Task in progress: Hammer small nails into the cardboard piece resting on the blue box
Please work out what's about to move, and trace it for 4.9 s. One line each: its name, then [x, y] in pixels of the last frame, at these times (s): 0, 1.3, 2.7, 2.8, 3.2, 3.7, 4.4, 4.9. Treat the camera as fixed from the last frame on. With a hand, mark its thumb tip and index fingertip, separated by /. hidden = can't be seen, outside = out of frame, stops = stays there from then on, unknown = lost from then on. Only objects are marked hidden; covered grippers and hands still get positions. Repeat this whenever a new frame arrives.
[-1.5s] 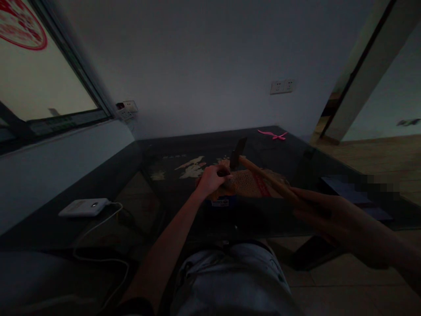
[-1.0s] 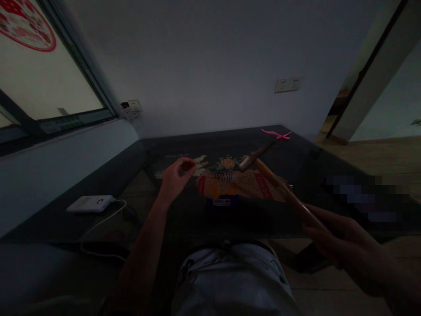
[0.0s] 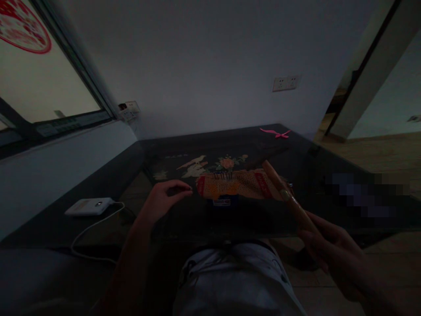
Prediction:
wooden-handled hammer: [286, 193] [279, 185] [277, 171] [276, 175] [279, 180] [276, 185] stops
left hand: [192, 192]/[191, 191] [235, 174]/[234, 172] stops
right hand: [297, 228]/[290, 208] [294, 218]/[284, 199] [303, 203]/[291, 182] [298, 204]/[284, 184] [297, 210]/[287, 194] [294, 210]/[281, 197] stops

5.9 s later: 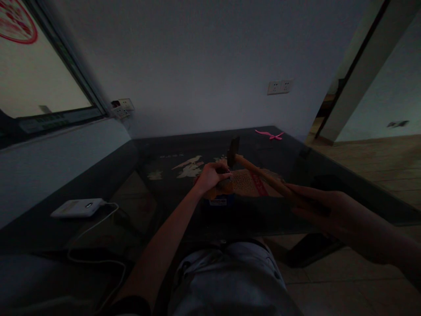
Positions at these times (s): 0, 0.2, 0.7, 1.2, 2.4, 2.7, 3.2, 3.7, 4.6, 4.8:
wooden-handled hammer: [271, 181] [269, 185] [272, 184] [277, 181] [260, 182] [259, 186] [260, 181] [247, 185] [254, 182] [258, 183]
left hand: [232, 175]/[230, 175] [231, 176]/[230, 175] [232, 175]/[229, 176] [232, 174]/[231, 160] [224, 176]/[223, 174] [224, 177]/[224, 173] [223, 176]/[222, 174] [215, 176]/[214, 174] [217, 175]/[217, 174] [216, 175]/[218, 173]
right hand: [289, 208]/[277, 193] [289, 209]/[276, 196] [291, 212]/[279, 200] [297, 211]/[286, 191] [276, 208]/[264, 190] [274, 208]/[262, 193] [276, 208]/[264, 188] [261, 206]/[248, 190] [268, 204]/[255, 189] [270, 208]/[260, 188]

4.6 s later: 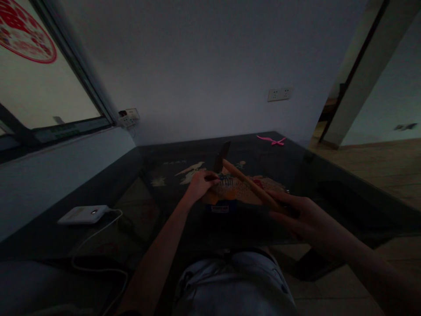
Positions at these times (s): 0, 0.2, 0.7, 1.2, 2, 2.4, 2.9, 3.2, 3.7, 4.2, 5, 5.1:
wooden-handled hammer: [255, 189] [260, 190] [279, 197] [323, 216] [314, 224] [295, 210] [274, 191] [267, 186] [266, 183] [268, 184] stops
brown cardboard piece with red stripes: [243, 190] [243, 190] [243, 190] [245, 192] [245, 179] [259, 162] [266, 154] stops
small blue box: [222, 207] [222, 207] [222, 207] [223, 208] [229, 195] [246, 178] [254, 167] stops
left hand: [218, 181]/[219, 180] [218, 181]/[220, 180] [206, 179]/[205, 168] [214, 208]/[205, 173] [220, 194]/[209, 175] [238, 177]/[232, 164] [249, 168]/[242, 159] [230, 167]/[226, 163] [224, 176]/[224, 172] [229, 175]/[231, 173] [245, 191]/[244, 191] [245, 191]/[244, 191]
right hand: [270, 212]/[257, 196] [272, 215]/[261, 195] [300, 241]/[276, 219] [299, 247]/[293, 215] [308, 232]/[299, 222] [289, 213]/[281, 206] [265, 196]/[263, 190] [260, 190]/[258, 185] [259, 187]/[257, 182] [252, 184]/[250, 178] [213, 188]/[214, 185] unknown

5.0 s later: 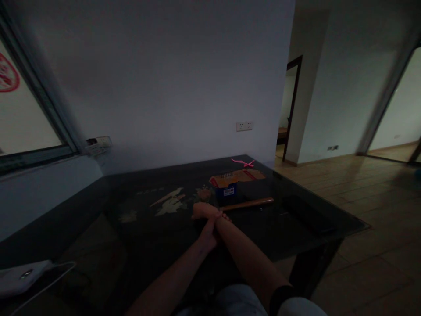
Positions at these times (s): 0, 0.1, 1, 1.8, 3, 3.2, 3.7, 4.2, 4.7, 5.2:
left hand: [222, 215]/[221, 216] [222, 215]/[221, 216] [221, 213]/[221, 216] [191, 202]/[201, 200] [184, 200]/[190, 199] stops

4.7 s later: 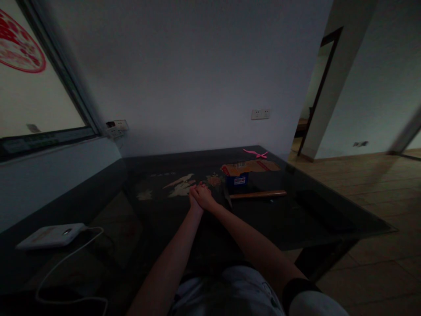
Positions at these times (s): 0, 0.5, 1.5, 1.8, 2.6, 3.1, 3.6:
wooden-handled hammer: [255, 195] [255, 195] [255, 195] [255, 195] [255, 195] [255, 195] [248, 200]
left hand: [195, 184]/[200, 182] [195, 184]/[200, 181] [196, 185]/[200, 184] [197, 185]/[201, 183] [194, 185]/[202, 183] [196, 184]/[203, 184] [205, 182]/[208, 184]
right hand: [191, 195]/[192, 191] [191, 195]/[192, 191] [191, 195]/[192, 191] [191, 195]/[192, 191] [198, 193]/[197, 189] [275, 188]/[274, 185] [274, 204]/[272, 198]

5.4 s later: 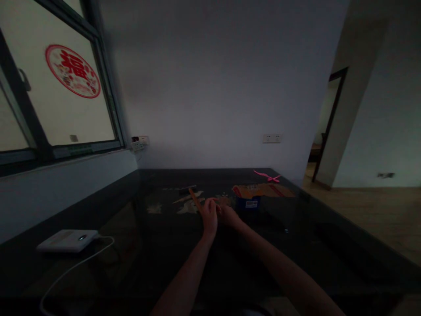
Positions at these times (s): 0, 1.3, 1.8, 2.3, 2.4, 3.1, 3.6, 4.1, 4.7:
brown cardboard piece with red stripes: [262, 190] [252, 205] [249, 216] [246, 218] stops
small blue box: [249, 203] [238, 224] [230, 239] stops
left hand: [217, 199]/[218, 202] [227, 208]/[228, 200] [224, 214]/[225, 211] [224, 213]/[223, 213] [224, 212]/[223, 213] [222, 212]/[221, 214] [221, 211]/[221, 213] [200, 203]/[199, 205] [158, 233]/[162, 233]
right hand: [217, 213]/[217, 209] [239, 217]/[237, 211] [240, 244]/[237, 229] [241, 211]/[238, 205] [236, 210]/[236, 205] [230, 211]/[230, 208] stops

